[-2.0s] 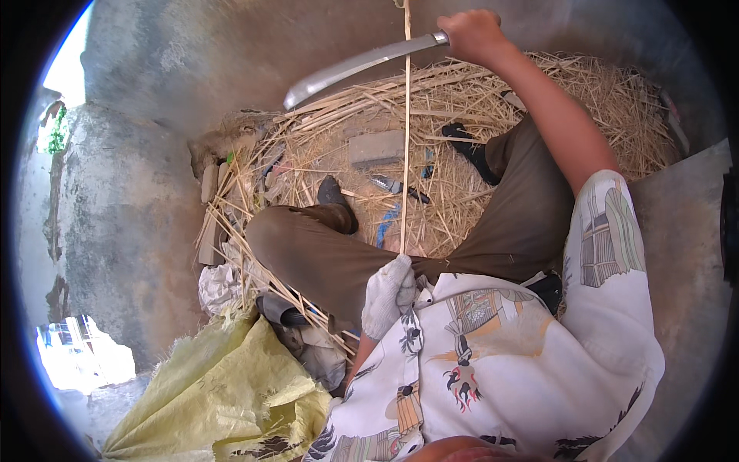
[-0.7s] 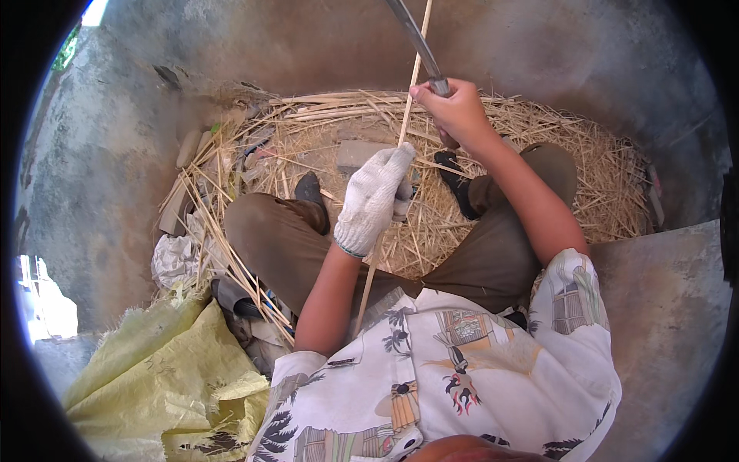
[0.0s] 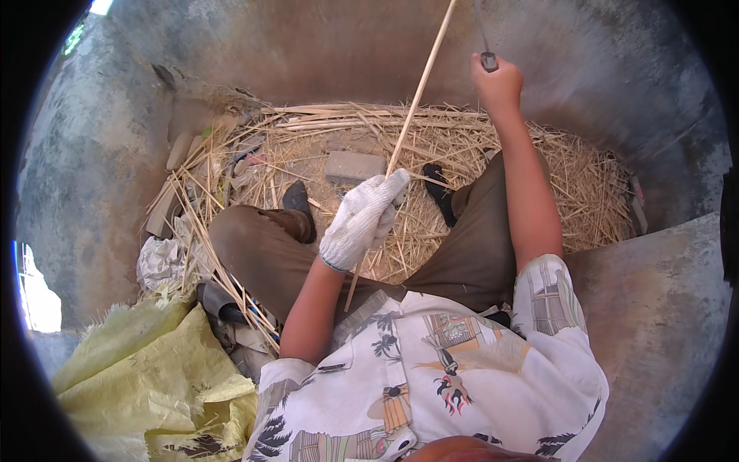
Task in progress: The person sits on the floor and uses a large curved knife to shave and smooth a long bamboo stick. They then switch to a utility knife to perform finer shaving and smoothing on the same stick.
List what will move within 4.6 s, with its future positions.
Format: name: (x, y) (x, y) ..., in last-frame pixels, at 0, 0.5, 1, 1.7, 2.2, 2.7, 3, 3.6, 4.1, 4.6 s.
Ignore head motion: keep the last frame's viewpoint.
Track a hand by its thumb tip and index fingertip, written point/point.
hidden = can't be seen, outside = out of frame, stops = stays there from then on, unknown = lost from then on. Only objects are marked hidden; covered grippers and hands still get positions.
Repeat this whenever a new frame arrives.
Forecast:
large curved knife: (484, 40) (367, 117) (388, 152) (353, 137) (357, 162) (350, 152) (355, 142) (350, 140) (354, 156) (359, 152)
long bamboo stick: (405, 129) (393, 96) (400, 87) (354, 115) (364, 122) (373, 129) (375, 127) (381, 118) (367, 129) (390, 130)
left hand: (400, 182)/(399, 201) (378, 188)/(383, 170) (382, 187)/(390, 162) (362, 193)/(364, 162) (374, 194)/(375, 174) (376, 197)/(379, 172) (377, 198)/(379, 166) (379, 204)/(383, 168) (378, 197)/(382, 174) (385, 208)/(391, 174)
right hand: (473, 58)/(477, 66) (427, 102)/(437, 100) (450, 144)/(454, 137) (418, 134)/(425, 132) (426, 156)/(431, 153) (416, 151)/(420, 148) (420, 137)/(426, 137) (423, 144)/(433, 144) (418, 153)/(426, 152) (420, 153)/(427, 149)

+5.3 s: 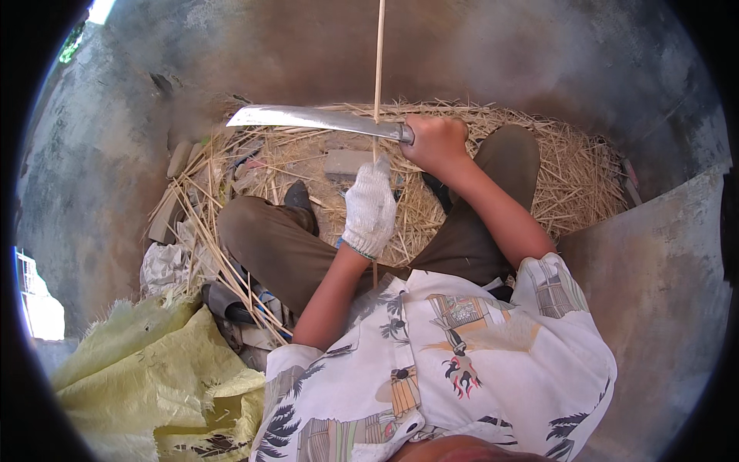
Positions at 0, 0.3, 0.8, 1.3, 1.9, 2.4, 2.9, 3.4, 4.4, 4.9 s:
large curved knife: (350, 122) (350, 125) (207, 122) (268, 154) (288, 139) (294, 139) (287, 144) (295, 142) (297, 162) (278, 177)
long bamboo stick: (376, 110) (382, 112) (217, 162) (204, 174) (298, 150) (322, 146) (314, 148) (309, 144) (267, 184) (258, 181)
left hand: (381, 181)/(385, 164) (396, 208)/(396, 195) (142, 357)/(219, 325) (132, 125)/(156, 131) (66, 247)/(150, 134) (94, 256)/(208, 138) (74, 256)/(217, 177) (107, 207)/(226, 192) (32, 242)/(136, 229) (56, 244)/(154, 217)
right hand: (408, 138)/(414, 133) (410, 142)/(415, 134) (296, 133)/(307, 121) (314, 200)/(327, 202) (330, 198)/(344, 201) (331, 191)/(346, 195) (328, 199)/(339, 200) (335, 193)/(347, 196) (334, 209)/(341, 213) (323, 227)/(335, 227)

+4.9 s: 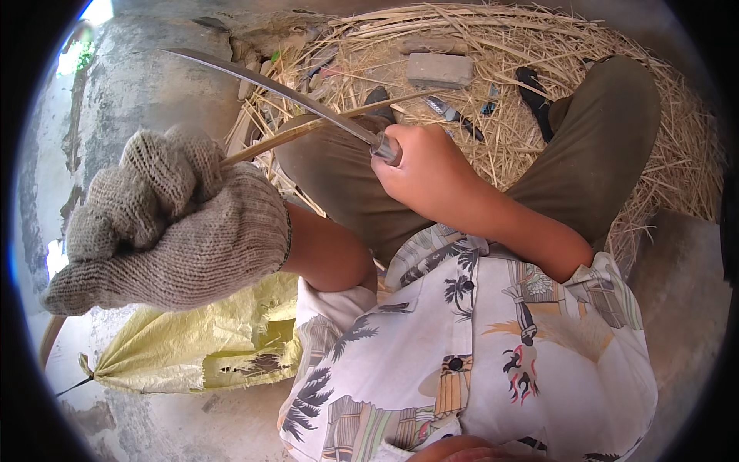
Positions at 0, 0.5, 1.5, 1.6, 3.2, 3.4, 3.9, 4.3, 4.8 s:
large curved knife: (318, 110) (293, 126) (347, 68) (332, 79) (368, 71) (382, 76) (407, 87) (405, 87) (396, 89)
long bamboo stick: (254, 150) (253, 153) (232, 105) (240, 89) (300, 55) (300, 59) (301, 77) (309, 84) (306, 91)
left hand: (82, 304)/(132, 259) (92, 308)/(124, 284) (43, 213)/(102, 136) (44, 192)/(107, 119) (149, 76)/(230, 71) (146, 89)/(227, 71) (180, 96)/(218, 71) (159, 115)/(199, 77) (162, 125)/(184, 93)
right hand: (376, 165)/(393, 163) (372, 172)/(391, 172) (401, 131)/(413, 137) (393, 133)/(406, 137) (400, 130)/(405, 139) (405, 135)/(413, 145) (419, 135)/(430, 145) (418, 135)/(427, 144) (416, 137)/(425, 149)

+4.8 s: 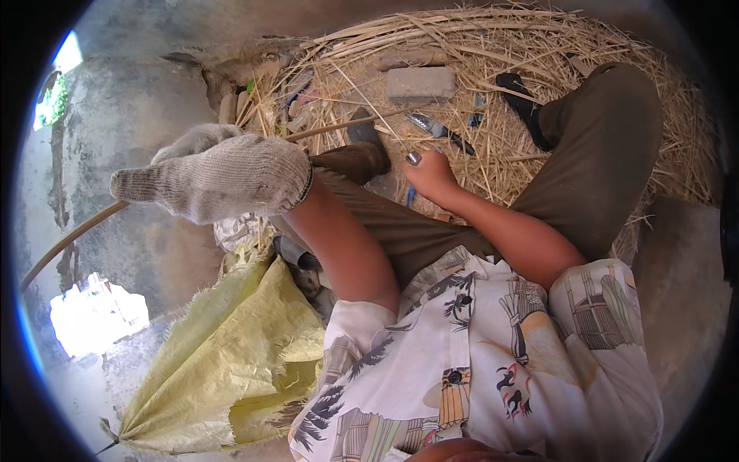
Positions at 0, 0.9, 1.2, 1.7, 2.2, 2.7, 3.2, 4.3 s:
large curved knife: (379, 115) (360, 114) (354, 120) (450, 111) (448, 93) (525, 22) (528, 39) (540, 44)
long bamboo stick: (286, 139) (272, 137) (270, 142) (253, 152) (254, 158) (251, 157) (260, 140) (262, 136)
left hand: (141, 196)/(158, 159) (123, 235)/(194, 192) (125, 240)/(194, 200) (134, 232)/(181, 201) (138, 235)/(189, 209) (136, 229)/(187, 205) (130, 217)/(185, 192) (136, 212)/(194, 188)
right hand: (405, 164)/(416, 174) (398, 168)/(409, 177) (398, 167)/(407, 174) (463, 145)/(472, 146) (486, 140)/(497, 138) (552, 63)/(565, 63) (560, 83)/(569, 78) (475, 117)/(480, 111)

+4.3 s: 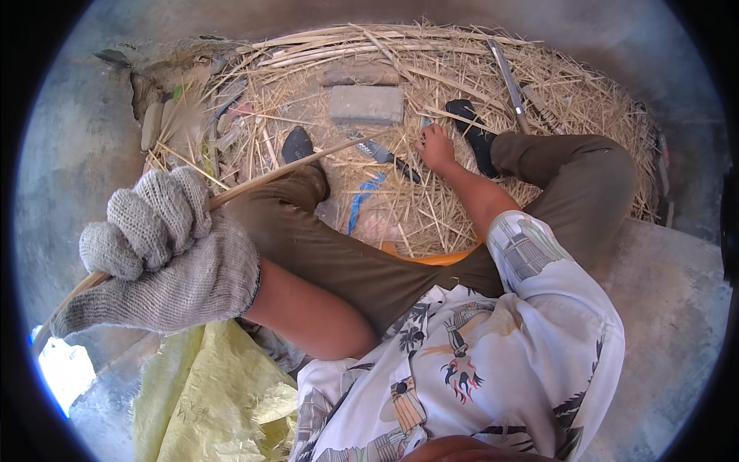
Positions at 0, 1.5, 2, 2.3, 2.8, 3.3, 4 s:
long bamboo stick: (222, 199) (215, 208) (240, 161) (356, 28) outside outside (280, 18)
blue utility knife: (425, 127) (400, 104) (554, 48) outside outside outside outside
left hand: (75, 331)/(141, 290) (71, 289)/(148, 256) (94, 84)/(164, 125) outside outside outside outside
right hand: (419, 139)/(424, 133) (395, 101)/(410, 104) outside outside outside outside outside

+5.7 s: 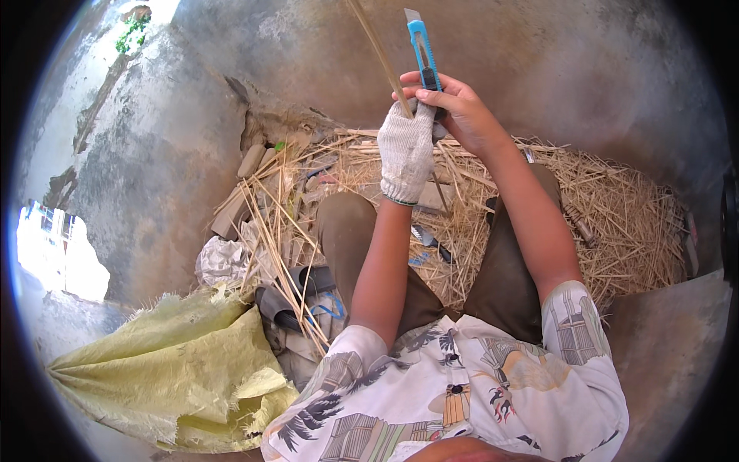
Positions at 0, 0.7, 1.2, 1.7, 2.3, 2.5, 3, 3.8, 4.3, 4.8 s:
long bamboo stick: (408, 113) (415, 114) (417, 114) (423, 117) (428, 116) (423, 116) (415, 116) (320, 161) (434, 168) (401, 217)
blue utility knife: (426, 65) (431, 63) (435, 62) (440, 65) (440, 63) (431, 65) (425, 68) (425, 138) (486, 89) (429, 130)
left hand: (428, 98)/(431, 104) (434, 99)/(432, 104) (437, 102)/(438, 105) (446, 110)/(444, 112) (449, 109)/(447, 114) (442, 106)/(441, 113) (433, 106)/(435, 115) (269, 156)/(302, 131) (448, 230)/(442, 207) (408, 253)/(413, 257)
right hand: (421, 88)/(405, 78) (429, 73)/(414, 75) (439, 66)/(423, 65) (441, 63)/(427, 75) (439, 68)/(425, 79) (432, 74)/(418, 71) (428, 88)/(419, 58) (405, 116)/(404, 139) (466, 69)/(462, 82) (416, 141)/(434, 138)

